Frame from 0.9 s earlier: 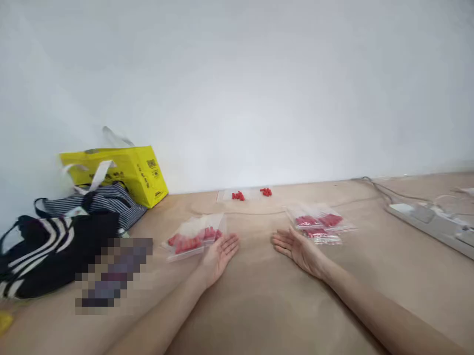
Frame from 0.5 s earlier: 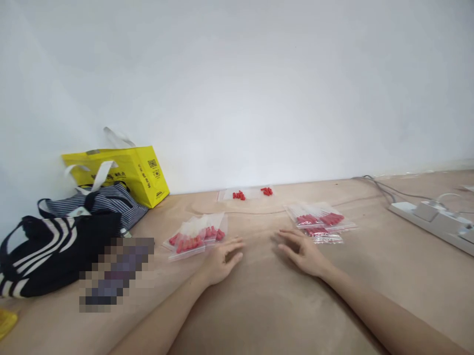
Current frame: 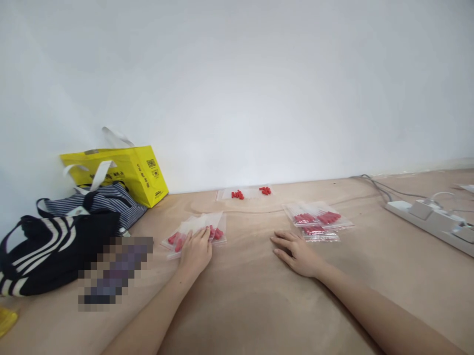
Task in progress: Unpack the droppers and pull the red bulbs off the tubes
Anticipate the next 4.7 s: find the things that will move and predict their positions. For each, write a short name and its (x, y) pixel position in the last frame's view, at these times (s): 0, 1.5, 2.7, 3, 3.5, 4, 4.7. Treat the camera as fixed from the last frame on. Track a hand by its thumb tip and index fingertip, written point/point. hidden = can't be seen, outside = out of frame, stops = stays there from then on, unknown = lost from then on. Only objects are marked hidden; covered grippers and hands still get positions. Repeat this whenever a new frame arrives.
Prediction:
clear zip bag: (194, 232) (257, 237) (259, 233) stops
left hand: (208, 240)/(211, 229) (243, 238)/(237, 236) (258, 237)/(244, 230) (257, 238)/(244, 229) (246, 240)/(240, 230) (248, 244)/(249, 237) (253, 239)/(253, 237)

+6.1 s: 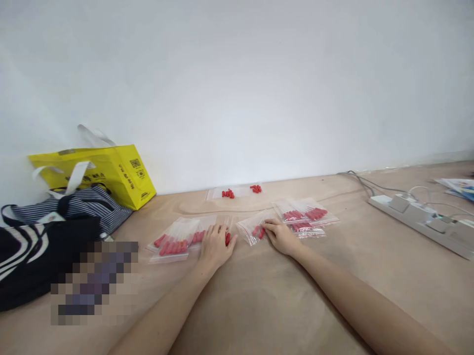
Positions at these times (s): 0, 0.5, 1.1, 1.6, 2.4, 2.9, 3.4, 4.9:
clear zip bag: (257, 228) (256, 230) (256, 229) (255, 229) (260, 222) (261, 218) (260, 213) (260, 213)
clear zip bag: (201, 230) (201, 230) (201, 230) (201, 230) (201, 230) (201, 230) (201, 231) (268, 235)
bunch of red-bulb droppers: hidden (255, 237) (251, 235) (242, 236) (236, 232) (236, 232) (236, 232) hidden
left hand: (233, 235)/(230, 232) (254, 243)/(250, 244) (250, 241)/(252, 242) (241, 238)/(246, 235) (232, 235)/(230, 229) (207, 245)/(206, 234) (205, 239)/(208, 241) (263, 232)/(258, 219)
right hand: (267, 231)/(258, 226) (263, 240)/(259, 231) (264, 238)/(261, 237) (264, 237)/(262, 239) (256, 253)/(250, 233) (249, 234)/(249, 220) (260, 235)/(254, 229) (287, 227)/(272, 220)

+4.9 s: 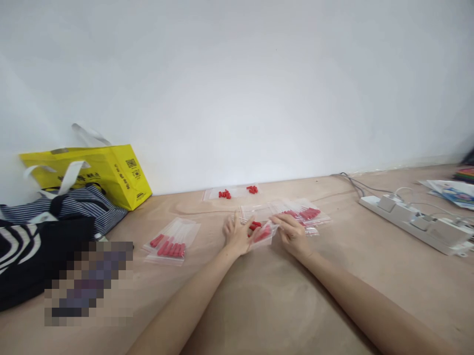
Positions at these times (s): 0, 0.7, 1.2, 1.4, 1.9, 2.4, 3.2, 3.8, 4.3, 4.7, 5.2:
clear zip bag: (262, 233) (255, 236) (254, 244) (255, 250) (259, 246) (261, 241) (261, 241) (261, 240) (261, 241) (259, 247) (257, 245)
left hand: (259, 232)/(254, 219) (229, 244)/(238, 233) (242, 260)/(244, 255) (248, 271)/(248, 265) (248, 256)/(248, 261) (247, 259)/(248, 259) (248, 257)/(247, 260) (248, 257)/(248, 261) (250, 259)/(248, 263) (244, 260)/(245, 264) (250, 256)/(248, 255)
right hand: (281, 226)/(267, 219) (272, 232)/(261, 223) (270, 270)/(255, 247) (272, 279)/(258, 256) (251, 272)/(260, 265) (260, 256)/(262, 267) (254, 256)/(251, 266) (256, 255)/(256, 265) (258, 251)/(257, 260) (264, 241)/(258, 242) (265, 254)/(261, 241)

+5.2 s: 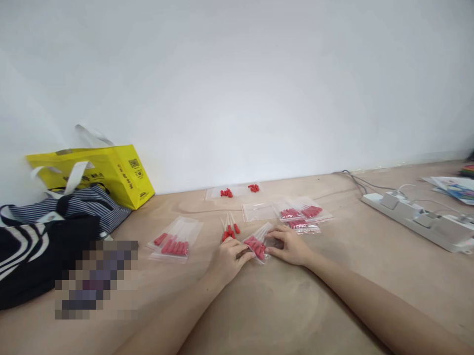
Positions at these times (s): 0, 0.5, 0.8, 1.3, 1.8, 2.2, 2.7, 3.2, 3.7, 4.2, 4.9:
bunch of red-bulb droppers: hidden hidden hidden (258, 243) (257, 242) (255, 244) (252, 244) (236, 249) (195, 234) (215, 234) (219, 233)
left hand: (253, 254)/(251, 252) (250, 247)/(255, 251) (248, 249)/(252, 257) (256, 255)/(258, 241) (254, 249)/(260, 243) (254, 249)/(260, 243) (251, 251)/(259, 241) (234, 253)/(242, 244) (193, 241)/(194, 233) (219, 233)/(218, 230) (222, 240)/(228, 230)
right hand: (267, 251)/(263, 239) (265, 251)/(270, 241) (266, 253)/(271, 242) (267, 241)/(273, 240) (271, 242)/(275, 239) (271, 242)/(275, 237) (276, 239)/(279, 242) (282, 235)/(287, 238) (281, 235)/(285, 238) (280, 235)/(284, 238) (264, 236)/(261, 228)

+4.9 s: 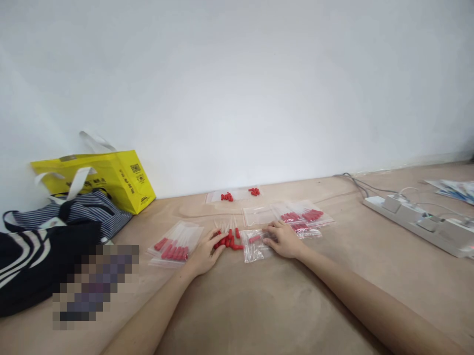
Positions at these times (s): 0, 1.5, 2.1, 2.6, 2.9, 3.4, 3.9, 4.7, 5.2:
clear zip bag: (261, 245) (259, 258) (261, 249) (259, 227) (255, 219) (255, 217) stops
clear zip bag of droppers: (178, 246) (178, 246) (178, 246) (178, 246) (178, 246) (178, 246) (180, 243) (195, 241) (252, 263)
single red-bulb dropper: (258, 239) (245, 259) (198, 237) (207, 239) stops
left hand: (223, 245)/(229, 235) (241, 262)/(241, 265) (198, 240)/(199, 239) (211, 240)/(209, 239) (212, 241)/(210, 238) (214, 243)/(212, 235) (182, 247)/(179, 252) (179, 235)/(177, 225) (243, 248)/(245, 246)
right hand: (266, 241)/(262, 232) (269, 244)/(268, 251) (273, 237)/(270, 243) (274, 224)/(269, 226) (264, 216)/(259, 212) (246, 226)/(247, 218) (262, 239)/(258, 229) (266, 246)/(258, 234) (279, 267)/(260, 262)

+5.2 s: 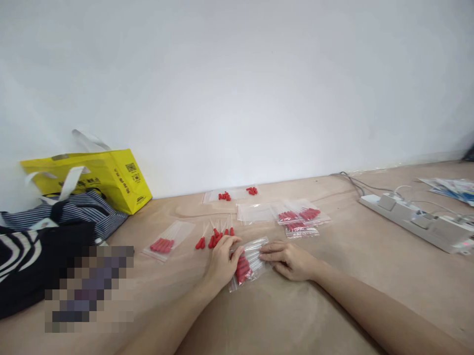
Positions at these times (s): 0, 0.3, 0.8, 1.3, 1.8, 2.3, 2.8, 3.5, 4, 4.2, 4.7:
clear zip bag of droppers: (248, 262) (249, 263) (254, 258) (254, 253) (259, 255) (262, 255) (262, 256) (264, 255) (262, 254) (263, 254) (258, 261)
left hand: (241, 248)/(242, 245) (229, 256)/(227, 248) (244, 254)/(245, 259) unknown
right hand: (277, 266)/(257, 261) (259, 283)/(248, 252) (257, 274)/(249, 247) (245, 268)/(255, 260) (242, 268)/(252, 270) (247, 259)/(251, 268) (250, 262)/(250, 268) (246, 257)/(251, 269) (247, 258)/(251, 270) (248, 258)/(251, 270) (259, 243)/(266, 255)

